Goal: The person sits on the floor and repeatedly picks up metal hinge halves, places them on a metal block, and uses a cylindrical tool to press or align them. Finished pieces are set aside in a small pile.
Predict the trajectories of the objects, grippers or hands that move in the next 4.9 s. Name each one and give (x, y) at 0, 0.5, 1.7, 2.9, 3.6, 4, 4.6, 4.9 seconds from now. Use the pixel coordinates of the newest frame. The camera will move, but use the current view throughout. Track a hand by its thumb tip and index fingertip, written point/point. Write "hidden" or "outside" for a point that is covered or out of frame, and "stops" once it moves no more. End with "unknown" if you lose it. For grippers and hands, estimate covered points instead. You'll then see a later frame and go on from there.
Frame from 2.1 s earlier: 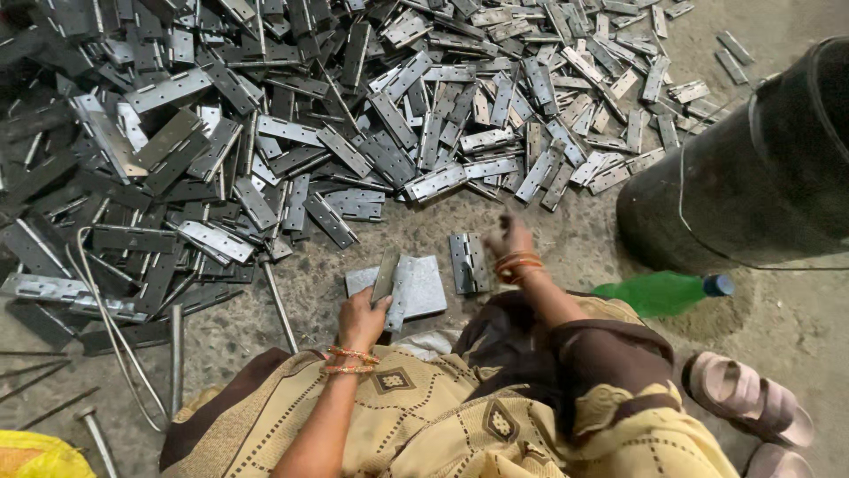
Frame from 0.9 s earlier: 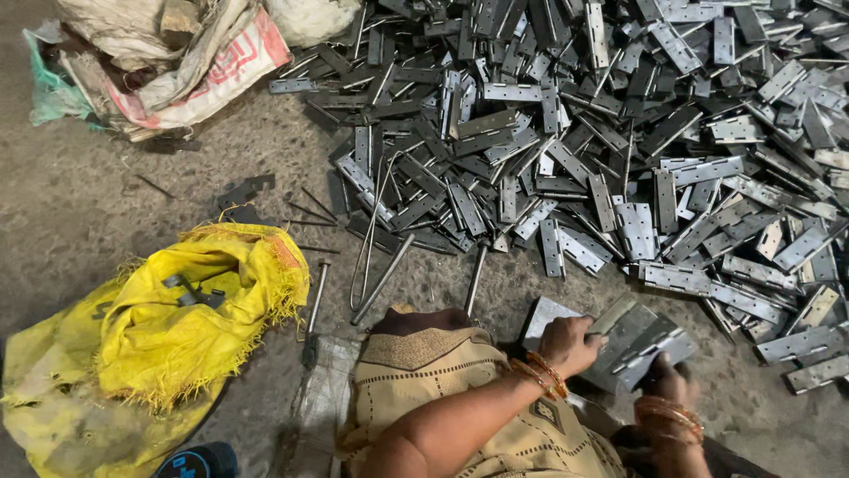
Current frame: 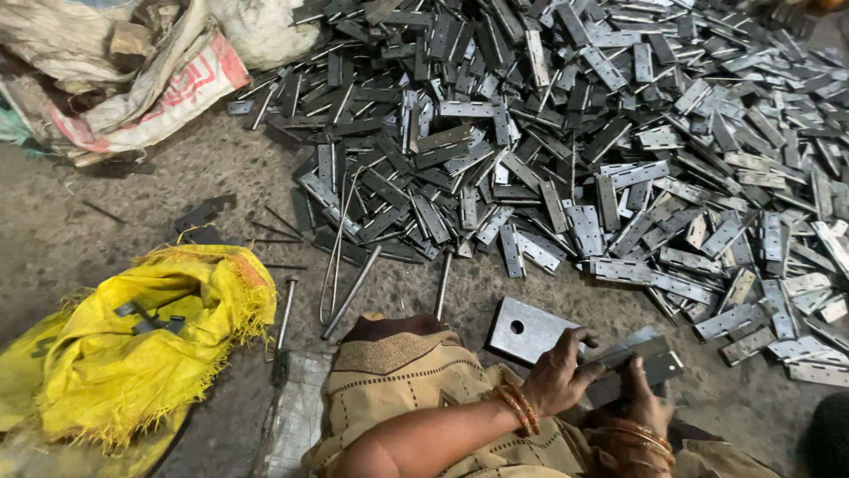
steel hinge: hidden hidden hidden (455, 254) (474, 309) (493, 317) (488, 312) (479, 319)
left hand: (598, 365)/(590, 337) (558, 319)/(557, 321) (499, 310)/(496, 311) (469, 255)/(461, 261) (462, 324)/(460, 314) (482, 337)/(477, 321) (467, 322)/(465, 315) (466, 312)/(465, 312)
right hand: (637, 360)/(628, 363) (600, 448)/(584, 441) (645, 323)/(671, 306) (511, 302)/(515, 292) (507, 310)/(512, 301) (494, 308)/(497, 318) (483, 315)/(489, 299) (486, 317)/(484, 311)

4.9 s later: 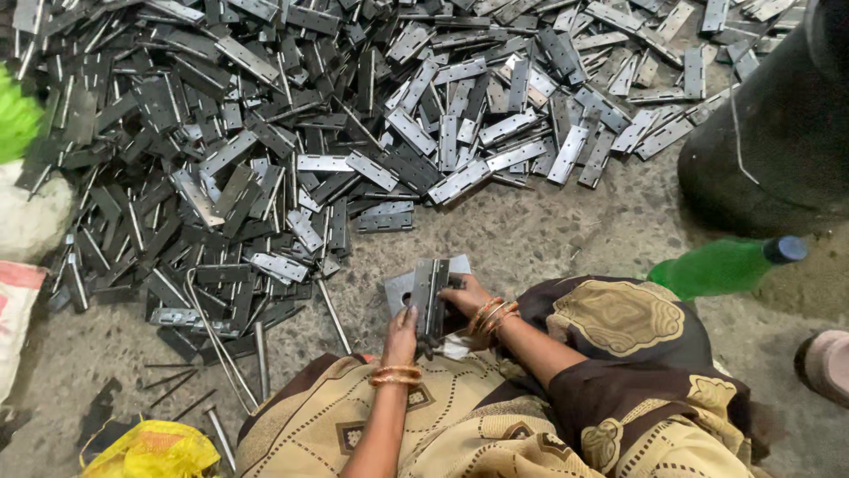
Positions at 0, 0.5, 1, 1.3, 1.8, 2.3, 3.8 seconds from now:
steel hinge: (430, 297) (427, 278) (434, 274) (441, 277) (457, 279) (464, 260) (444, 270)
cylindrical steel rod tool: (334, 317) (334, 317) (334, 317) (334, 317) (334, 317) (333, 309) (148, 404)
left hand: (414, 301)/(417, 300) (408, 286)/(420, 286) (425, 278)/(435, 285) (433, 281)/(438, 287) (446, 286)/(452, 291) (354, 294)/(345, 298) (280, 337)/(285, 310)
right hand: (433, 292)/(429, 288) (441, 265)/(440, 261) (487, 231)/(485, 231) (476, 239)/(481, 237) (449, 260)/(465, 250) (452, 255)/(458, 245) (445, 278)/(437, 261)

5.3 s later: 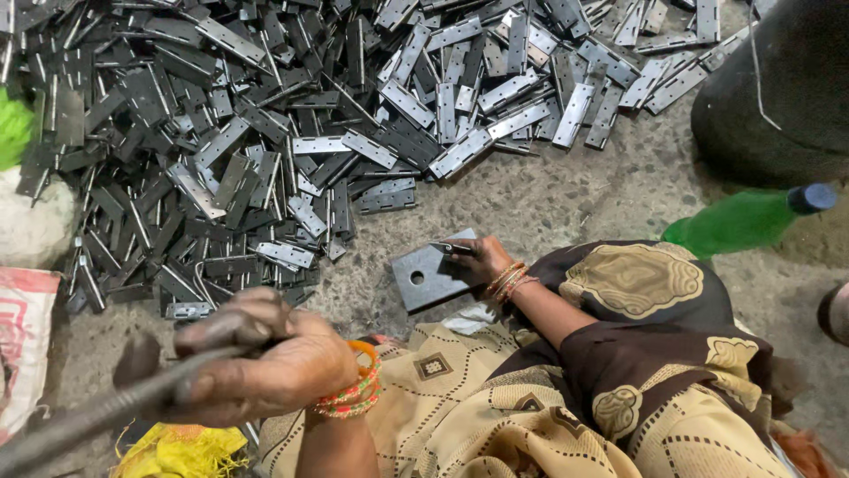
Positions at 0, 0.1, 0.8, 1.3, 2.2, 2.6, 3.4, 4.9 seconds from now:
steel hinge: (455, 248) (456, 250) (459, 249) (457, 248) (507, 214) (501, 209) stops
cylindrical steel rod tool: (113, 409) (166, 402) (237, 279) (412, 255) (358, 297) (361, 293) (353, 308) (353, 308)
folded steel hinge: (459, 153) (459, 153) (459, 153) (459, 153) (459, 153) (459, 153) (459, 153) (403, 185)
left hand: (231, 360)/(219, 326) (317, 333)/(303, 307) (346, 298)/(337, 272) (411, 287)/(409, 282) (387, 298)/(371, 308) (395, 292)/(371, 293) (453, 238)/(447, 226) (397, 211)/(400, 209)
right hand: (452, 257)/(444, 241) (454, 256)/(445, 240) (460, 257)/(447, 241) (460, 251)/(451, 239) (507, 192)/(516, 181) (538, 146)/(573, 117) (509, 164)/(514, 151) (492, 191)/(497, 177)

